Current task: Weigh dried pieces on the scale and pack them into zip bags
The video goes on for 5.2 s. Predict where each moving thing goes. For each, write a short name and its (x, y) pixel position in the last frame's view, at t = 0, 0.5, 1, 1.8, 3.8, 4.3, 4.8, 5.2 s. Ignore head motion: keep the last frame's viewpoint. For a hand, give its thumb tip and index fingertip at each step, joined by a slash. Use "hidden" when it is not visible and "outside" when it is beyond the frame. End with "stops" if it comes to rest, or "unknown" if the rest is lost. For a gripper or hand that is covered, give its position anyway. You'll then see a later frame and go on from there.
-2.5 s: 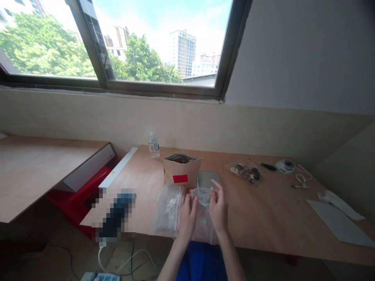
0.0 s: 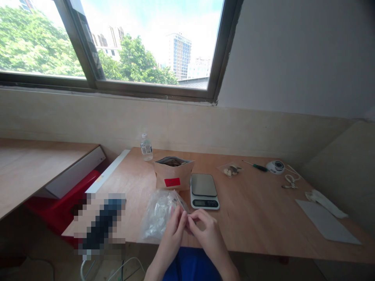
clear zip bag with red seal: (180, 208) (205, 204) (183, 204) (167, 201) (169, 201) (171, 202) stops
left hand: (185, 215)/(186, 208) (188, 221)/(190, 231) (179, 209)/(185, 202) (166, 205)/(167, 198) unknown
right hand: (189, 216)/(189, 226) (224, 190)/(222, 194) (199, 189)/(201, 186) (169, 208)/(166, 189) (185, 181)/(178, 181) (167, 216)/(166, 202) (169, 211)/(170, 193) (171, 211)/(172, 198)

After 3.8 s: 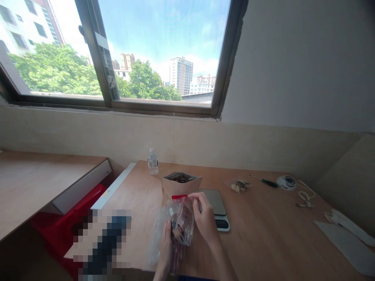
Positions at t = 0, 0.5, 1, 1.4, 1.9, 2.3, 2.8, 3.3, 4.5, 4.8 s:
clear zip bag with red seal: (182, 221) (181, 221) (181, 221) (183, 222) (185, 222) (185, 222) (185, 222) (190, 226) (200, 223) (180, 219)
bunch of brown and tan dried pieces: hidden hidden hidden hidden hidden (199, 229) (186, 173) hidden hidden hidden
dark dried pieces: hidden hidden hidden hidden hidden hidden hidden hidden (193, 229) (210, 224)
right hand: (195, 198)/(188, 198) (175, 238)/(174, 220) (177, 231)/(178, 211) (180, 231)/(181, 216) (183, 225)/(184, 217) (196, 232)/(198, 226) (186, 176)/(186, 172) (182, 176)/(179, 167) (191, 226)/(193, 221) (211, 217)/(209, 216)

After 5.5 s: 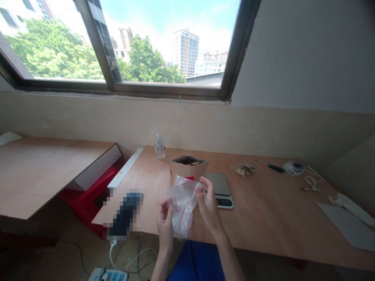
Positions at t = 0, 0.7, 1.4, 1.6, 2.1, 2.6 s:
clear zip bag with red seal: (183, 205) (191, 209) (183, 209) stops
clear zip bag with red seal: (244, 169) (244, 169) (244, 169) (246, 167) (253, 176) (229, 215)
left hand: (173, 205)/(171, 201) (188, 204)/(187, 203) (177, 198)/(165, 190) (187, 203)/(186, 191) (189, 204)/(187, 192) (208, 210)/(207, 213)
right hand: (197, 187)/(199, 178) (200, 195)/(195, 194) (240, 175)/(239, 170) (243, 176)/(240, 171) (257, 176)/(260, 170) (228, 192)/(230, 182)

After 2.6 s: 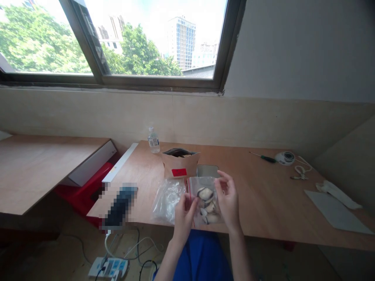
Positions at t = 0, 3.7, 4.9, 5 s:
clear zip bag with red seal: (204, 201) (171, 190) (174, 190) (174, 188)
left hand: (197, 199)/(197, 202) (164, 193)/(171, 188) (171, 193)/(172, 187) (170, 193)/(171, 189)
right hand: (216, 182)/(218, 173) (189, 164)/(182, 162) (185, 184)/(183, 179) (187, 177)/(185, 173)

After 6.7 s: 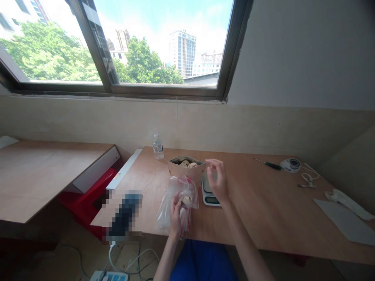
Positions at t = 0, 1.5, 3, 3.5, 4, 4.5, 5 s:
clear zip bag with red seal: (184, 194) (174, 203) (186, 210) (183, 203) stops
pale dried slice with dark rim: (185, 201) (182, 159) hidden hidden hidden hidden hidden
left hand: (180, 200)/(179, 193) (173, 204)/(172, 197) (175, 201)/(178, 202) (173, 200)/(169, 190) (188, 207)/(186, 195) (188, 206)/(186, 195) (186, 197)/(184, 188)
right hand: (209, 169)/(205, 162) (179, 162)/(177, 163) (203, 193)/(192, 196) (236, 201)/(224, 202) (237, 201)/(233, 200) stops

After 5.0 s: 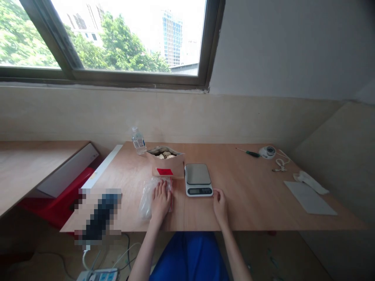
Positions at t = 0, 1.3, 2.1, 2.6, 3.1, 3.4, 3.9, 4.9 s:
left hand: (168, 192)/(166, 182) (148, 159)/(147, 160) (172, 150)/(171, 151) unknown
right hand: (216, 192)/(213, 191) (216, 192)/(215, 189) (217, 192)/(215, 189) (217, 192)/(215, 189) (217, 192)/(215, 189) (217, 192)/(215, 189) (217, 192)/(214, 189) (209, 196)/(203, 190)

